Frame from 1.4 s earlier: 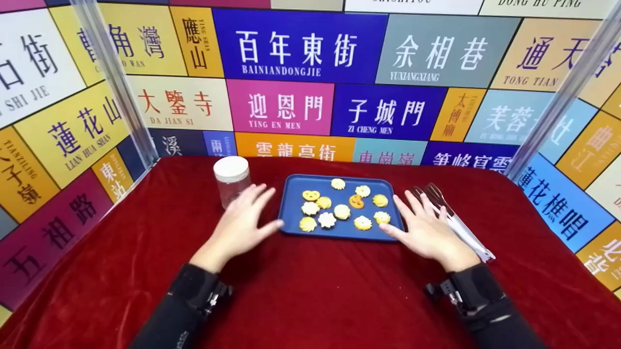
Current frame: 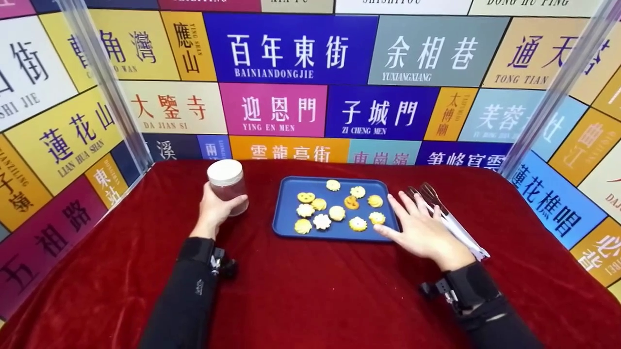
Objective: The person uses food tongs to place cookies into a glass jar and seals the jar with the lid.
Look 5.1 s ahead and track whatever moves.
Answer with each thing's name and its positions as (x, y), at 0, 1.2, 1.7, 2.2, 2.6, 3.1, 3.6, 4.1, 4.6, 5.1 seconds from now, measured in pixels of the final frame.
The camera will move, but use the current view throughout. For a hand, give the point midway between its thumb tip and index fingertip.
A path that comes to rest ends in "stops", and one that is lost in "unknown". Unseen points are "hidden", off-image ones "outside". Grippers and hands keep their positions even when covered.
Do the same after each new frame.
clear glass jar: (230, 193) (237, 188) (272, 200) (301, 222) (319, 242) (332, 254) (333, 262) stops
white round jar lid: (225, 172) (231, 164) (268, 175) (299, 195) (320, 215) (332, 227) (334, 237) stops
left hand: (236, 184) (244, 175) (281, 185) (311, 206) (332, 224) (344, 235) (344, 245) stops

